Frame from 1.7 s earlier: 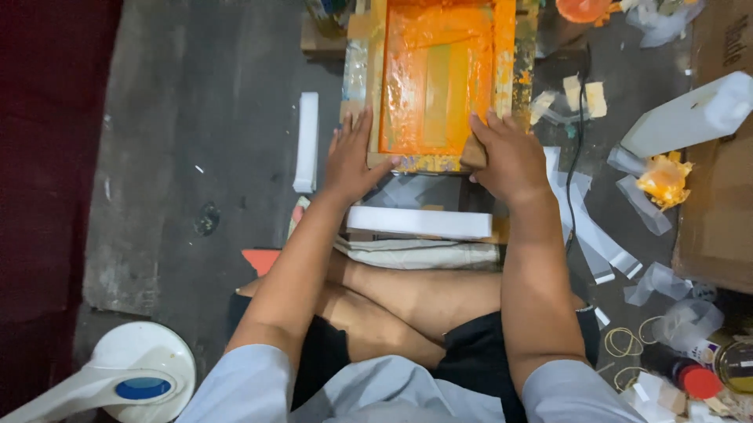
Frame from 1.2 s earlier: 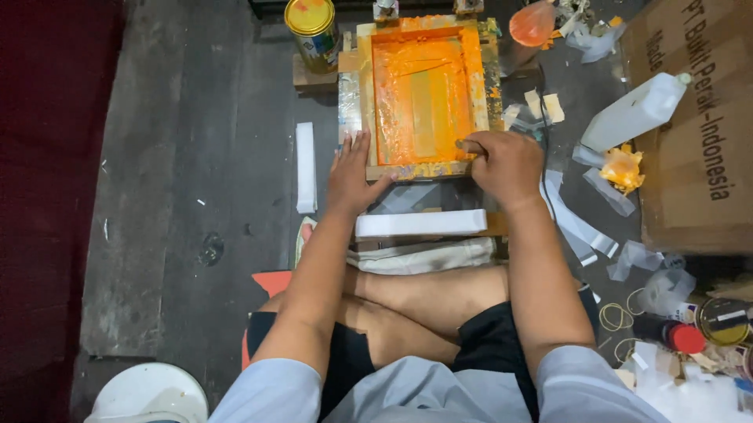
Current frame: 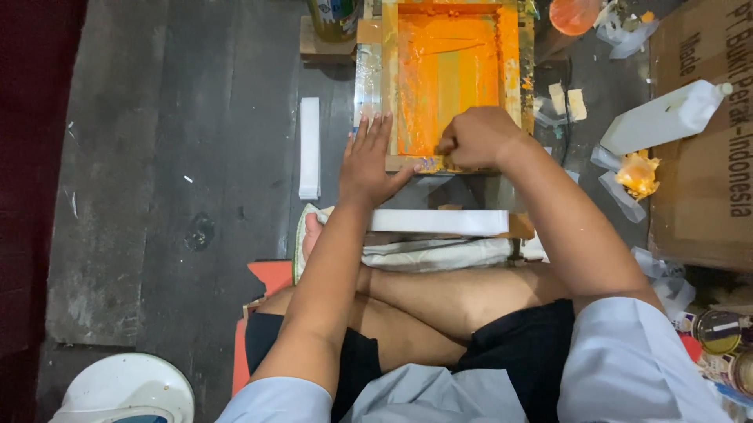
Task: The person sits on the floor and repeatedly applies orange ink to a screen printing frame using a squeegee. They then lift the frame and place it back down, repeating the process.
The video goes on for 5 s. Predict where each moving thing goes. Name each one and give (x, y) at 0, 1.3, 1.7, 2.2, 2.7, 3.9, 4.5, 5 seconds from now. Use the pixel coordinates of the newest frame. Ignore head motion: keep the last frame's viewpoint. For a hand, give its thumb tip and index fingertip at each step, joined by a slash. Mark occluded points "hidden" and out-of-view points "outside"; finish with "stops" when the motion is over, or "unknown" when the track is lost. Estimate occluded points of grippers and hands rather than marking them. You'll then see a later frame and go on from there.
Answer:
wooden squeegee: (466, 148) (461, 148) (460, 85) (457, 84) (460, 145) (458, 147) (450, 75) (460, 148)
right hand: (459, 152)/(443, 155) (443, 155)/(450, 154) (438, 89)/(446, 90) (440, 91)/(439, 89) (443, 146)/(450, 156) (435, 151)/(445, 144) (433, 79)/(432, 79) (437, 153)/(443, 152)

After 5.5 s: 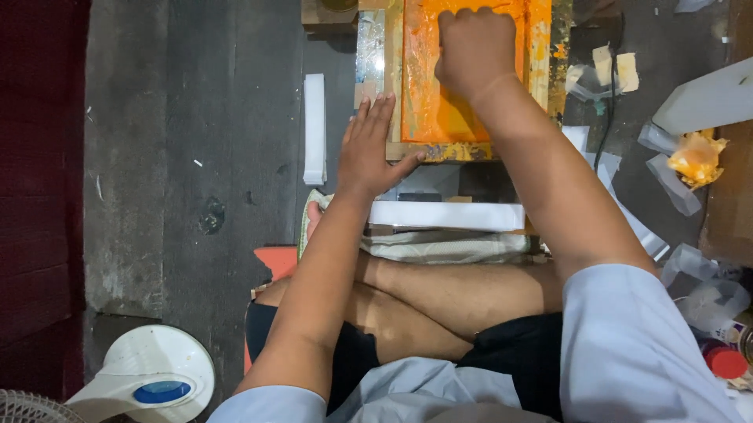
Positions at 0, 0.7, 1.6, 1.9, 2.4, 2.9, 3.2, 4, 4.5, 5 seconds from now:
wooden screen printing frame with orange ink: (467, 63) (464, 60) (468, 64) (464, 63) (464, 64) (466, 63) (478, 64) (493, 69) (493, 66) (503, 55)
wooden squeegee: (471, 45) (465, 142) (467, 80) (463, 145) (465, 51) (478, 148) (574, 131) (561, 142) (571, 140) (614, 116)
left hand: (423, 151)/(390, 96) (427, 156)/(392, 96) (423, 152)/(390, 95) (427, 156)/(391, 95) (421, 152)/(390, 97) (426, 158)/(391, 97) (434, 172)/(391, 97) (417, 173)/(384, 101) (420, 167)/(370, 108) (418, 167)/(394, 126)
right hand: (448, 51)/(450, 37) (445, 145)/(452, 137) (439, 93)/(436, 43) (445, 141)/(456, 137) (441, 56)/(447, 31) (469, 158)/(461, 147) (557, 152)/(546, 105) (519, 163)/(517, 120) (525, 167)/(526, 122) (538, 144)/(562, 111)

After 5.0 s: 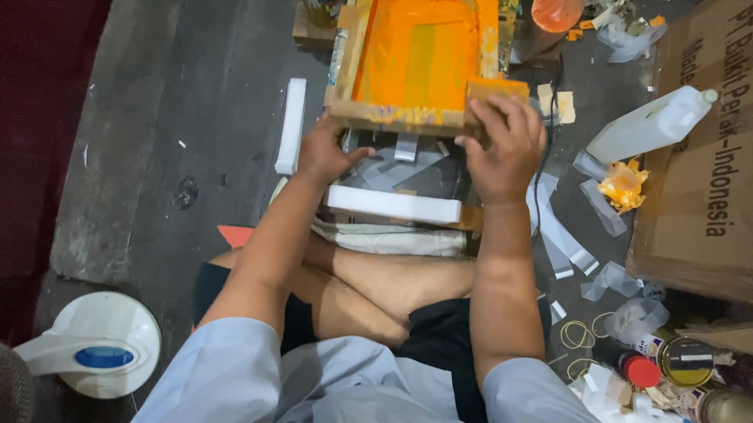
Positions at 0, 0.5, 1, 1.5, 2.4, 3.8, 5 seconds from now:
wooden screen printing frame with orange ink: (419, 49) (416, 49) (416, 58) (413, 67) (419, 73) stops
wooden squeegee: (497, 101) (498, 79) (494, 85) (483, 106) (475, 125) stops
translucent plastic strip: (406, 146) (411, 128) (411, 139) (396, 203) (404, 229) (366, 225) (393, 196)
left hand: (368, 153)/(351, 118) (406, 165)/(410, 149) (375, 176)/(398, 162) (329, 205)/(339, 197) (333, 214)/(330, 201) (413, 205)/(393, 149) (350, 156)/(357, 119)
right hand: (460, 136)/(475, 107) (467, 112)/(492, 85) (462, 120)/(487, 90) (454, 142)/(472, 102) (356, 234)/(354, 210) (423, 184)/(429, 178) (443, 170)/(454, 170)

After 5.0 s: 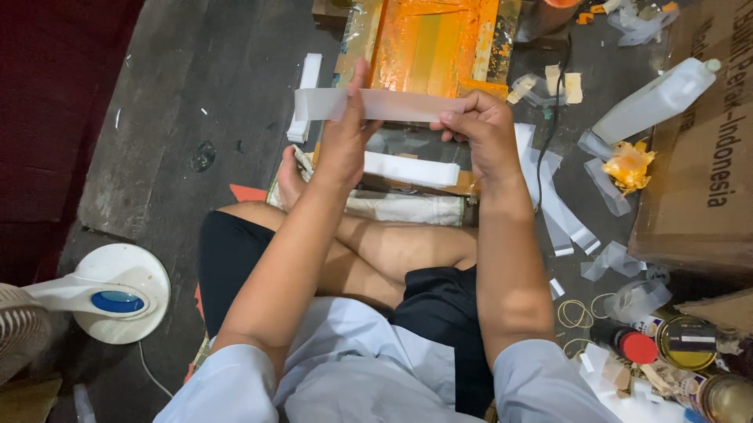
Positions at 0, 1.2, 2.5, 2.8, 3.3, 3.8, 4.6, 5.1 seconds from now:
translucent plastic strip: (382, 106) (408, 103) (419, 86) (418, 80) (424, 96) (426, 89) (443, 80) (458, 77)
left hand: (350, 85)/(360, 61) (340, 102)/(335, 112) (349, 83)/(332, 63) (373, 93)/(366, 52) (457, 94)/(455, 64) (438, 81)/(445, 64) (370, 73)/(377, 66) (378, 78)/(386, 70)
right hand: (439, 114)/(450, 115) (473, 95)/(480, 103) (485, 90)/(494, 81) (483, 89)/(492, 84) (467, 97)/(475, 89) (485, 94)/(495, 84) (516, 87)/(523, 74) (483, 89)/(476, 60)

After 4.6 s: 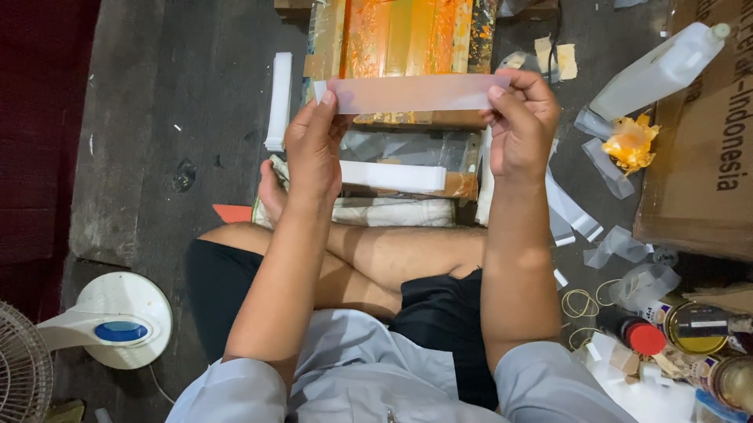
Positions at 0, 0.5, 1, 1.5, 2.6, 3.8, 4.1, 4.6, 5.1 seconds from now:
translucent plastic strip: (412, 93) (426, 92) (445, 115) (429, 107) (308, 158) (280, 102) (281, 101) (282, 110) (278, 113)
left hand: (328, 98)/(338, 83) (338, 102)/(348, 87) (375, 118)/(384, 121) (342, 117)/(351, 117) (258, 163)/(257, 150) (270, 147)/(264, 143) (271, 145)/(262, 136) (284, 147)/(274, 142) (275, 164)/(260, 140)
right hand: (494, 92)/(501, 75) (453, 107)/(443, 71) (388, 120)/(381, 84) (425, 97)/(412, 70) (322, 165)/(318, 160) (266, 61)/(260, 60) (269, 72)/(262, 59) (252, 93)/(260, 70) (252, 93)/(254, 63)

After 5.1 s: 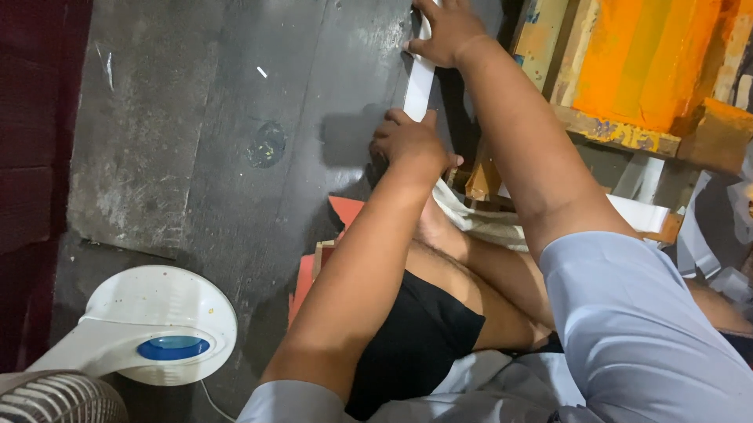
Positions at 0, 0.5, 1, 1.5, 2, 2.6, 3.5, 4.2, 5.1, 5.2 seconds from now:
translucent plastic strip: (420, 78) (419, 82) (426, 62) stops
translucent plastic strip: hidden hidden hidden (580, 197) (580, 197) (579, 199) (654, 187) (719, 155) (722, 169) (731, 168)
left hand: (460, 163)/(426, 121) (475, 161)/(424, 137) (464, 140)/(437, 117) (549, 210)/(540, 193) (549, 228)/(563, 189) (567, 221)/(571, 189) (633, 208)/(623, 178) (740, 186)/(723, 163) outside outside
right hand: (406, 45)/outside (404, 45)/(413, 0) (440, 5)/outside (716, 205)/(716, 162) (679, 246)/(687, 214) (658, 236)/(655, 205) (749, 249)/outside outside outside outside

